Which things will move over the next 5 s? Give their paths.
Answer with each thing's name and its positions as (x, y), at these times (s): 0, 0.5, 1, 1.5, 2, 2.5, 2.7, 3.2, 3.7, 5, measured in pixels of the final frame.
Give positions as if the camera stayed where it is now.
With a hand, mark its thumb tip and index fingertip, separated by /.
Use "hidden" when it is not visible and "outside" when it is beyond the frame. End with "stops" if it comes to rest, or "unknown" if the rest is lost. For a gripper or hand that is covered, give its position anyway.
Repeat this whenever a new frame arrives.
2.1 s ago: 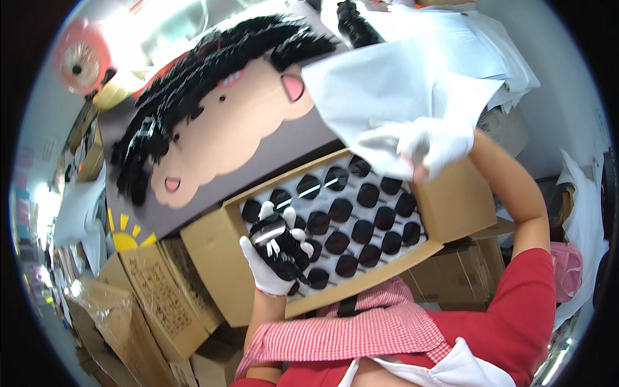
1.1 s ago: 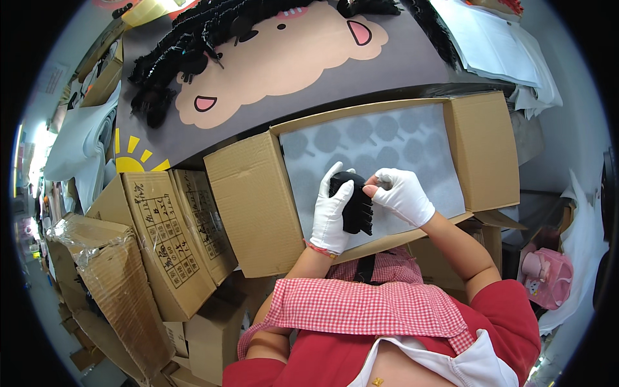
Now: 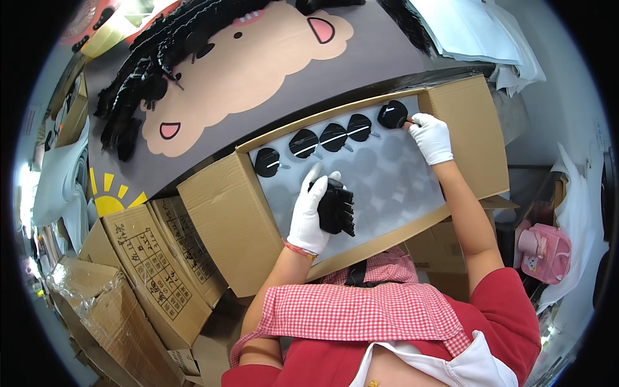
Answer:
stack of black lenses: (336, 208) (359, 195) (321, 248) (334, 238) (365, 223) (353, 243) (329, 262) (323, 261) (356, 243) (293, 250)
left hand: (321, 179)/(320, 164) (356, 176)/(346, 149) (305, 219)/(312, 205) (321, 206)/(331, 200) (357, 189)/(358, 185) (357, 224)/(344, 200) (327, 239)/(323, 223) (308, 228)/(321, 224) (363, 229)/(352, 201) (309, 248)/(306, 221)
right hand: (405, 125)/(410, 119) (383, 174)/(386, 168) (317, 201)/(323, 195) (402, 159)/(406, 154) (394, 141)/(396, 123) (362, 236)/(367, 226) (338, 237)/(340, 227) (401, 190)/(404, 186) (407, 206)/(409, 200) (422, 213)/(425, 210)

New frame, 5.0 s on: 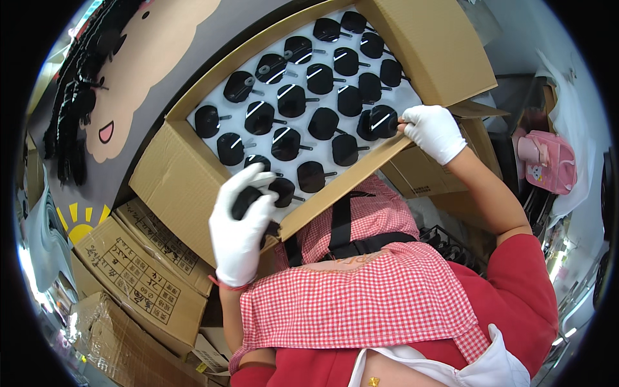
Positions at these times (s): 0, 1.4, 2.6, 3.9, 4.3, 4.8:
white foam sheet: hidden outside outside (298, 109) stops
stack of black lenses: (251, 207) (344, 127) (334, 137) (264, 177) (279, 137) (271, 166)
left hand: (267, 199)/(258, 168) (370, 150)/(378, 142) (309, 112)/(316, 99) (249, 162)/(236, 137) (277, 120)/(266, 104) (260, 143)/(241, 131)
right hand: (403, 127)/(405, 123) outside outside (312, 144)/(298, 106) (296, 136)/(301, 125) (252, 128)/(257, 121)

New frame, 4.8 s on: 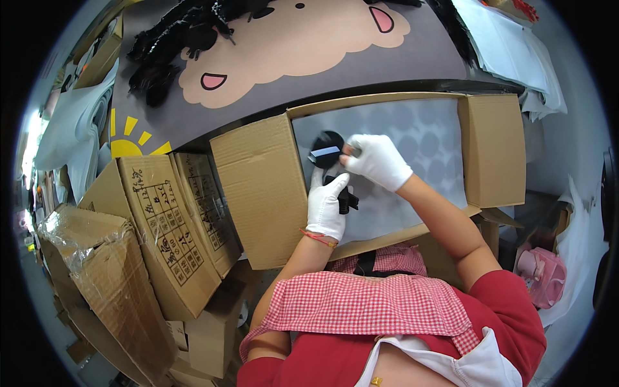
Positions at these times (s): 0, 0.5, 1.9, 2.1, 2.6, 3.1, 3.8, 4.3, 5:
stack of black lenses: (341, 196) (338, 185) (348, 221) (346, 214) (331, 163) (337, 212) (353, 225) (411, 175) hidden
left hand: (345, 175)/(328, 155) (341, 164)/(321, 150) (346, 198)/(340, 188) (346, 190)/(330, 179) (332, 140)/(320, 127) (331, 187)/(325, 177) (354, 217)/(353, 203) (347, 212)/(347, 196) (370, 198)/(372, 191)
right hand: (343, 160)/(348, 155) (421, 125)/(425, 122) (421, 157)/(424, 153) (445, 154)/(448, 150) (388, 169)/(392, 163) (378, 188)/(382, 182) (365, 232)/(370, 224) (423, 187)/(426, 182) (420, 191)/(426, 185)

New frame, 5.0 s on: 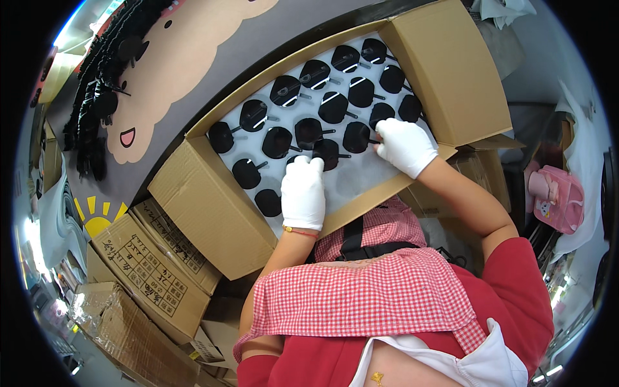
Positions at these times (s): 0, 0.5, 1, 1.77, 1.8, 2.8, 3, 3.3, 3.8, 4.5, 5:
stack of black lenses: hidden outside outside (269, 87) (278, 111) (267, 282) (284, 270) (310, 234) (348, 187) (347, 167) (347, 164)
left hand: (318, 174)/(317, 167) (304, 78)/(291, 45) outside (252, 75)/(222, 61) (262, 99)/(237, 78) (239, 255)/(259, 223) (253, 238)/(279, 209) (290, 204)/(298, 168) (306, 150)/(344, 121) (305, 148)/(337, 133) (303, 145)/(336, 128)
right hand: (376, 147)/(382, 137) outside outside (274, 45)/(283, 47) (286, 68)/(294, 69) (381, 174)/(385, 169) (413, 154)/(417, 151) (430, 138)/(435, 135) (396, 98)/(389, 81) outside outside

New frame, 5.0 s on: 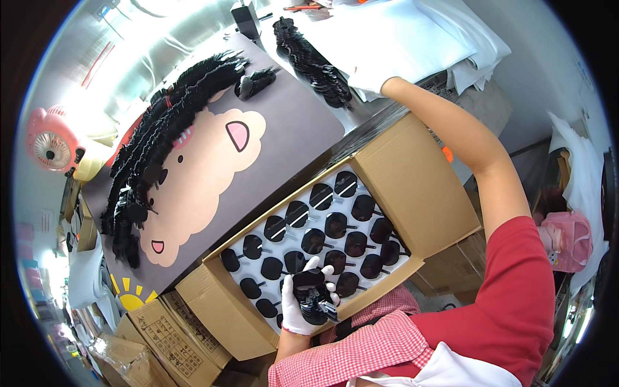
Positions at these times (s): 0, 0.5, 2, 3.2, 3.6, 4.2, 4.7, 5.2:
white foam sheet: (397, 44) (393, 40) (307, 255) stops
stack of black lenses: (313, 295) (295, 304) (292, 295) (297, 278) (294, 305) (288, 322) (294, 316) (312, 270)
left hand: (286, 276)/(314, 259) (263, 293)/(284, 276) (285, 285)/(277, 262) (275, 259)/(277, 248) (287, 291)/(281, 275) (275, 308)/(274, 293) (276, 294)/(283, 281) (296, 245)/(302, 237)
right hand: (349, 86)/(356, 73) (348, 45)/(347, 43) (301, 285)/(307, 279) (355, 195)/(359, 173) (304, 300)/(311, 290) (288, 305)/(291, 297) (334, 239)/(338, 233) (364, 231)/(371, 213)

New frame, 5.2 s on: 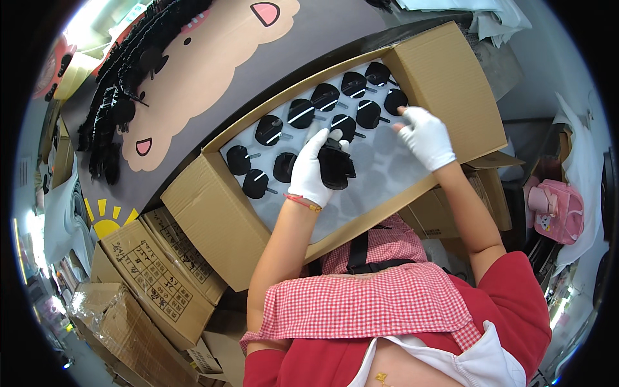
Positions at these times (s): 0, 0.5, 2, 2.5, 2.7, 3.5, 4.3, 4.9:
stack of black lenses: (335, 166) (315, 228) (322, 241) (237, 277) (274, 255) hidden (390, 168) (374, 164)
left hand: (321, 133)/(324, 129) (311, 213)/(303, 191) (322, 228)/(313, 204) (211, 266)/(220, 243) (284, 247)/(284, 228) (370, 206)/(365, 196) (387, 151)/(395, 144) (367, 147)/(373, 135)
right hand: (394, 129)/(400, 113) (328, 217)/(332, 208) (338, 237)/(342, 227) (368, 205)/(374, 202) (407, 183)/(410, 178) (413, 137)/(414, 137) (414, 14)/outside (416, 21)/outside

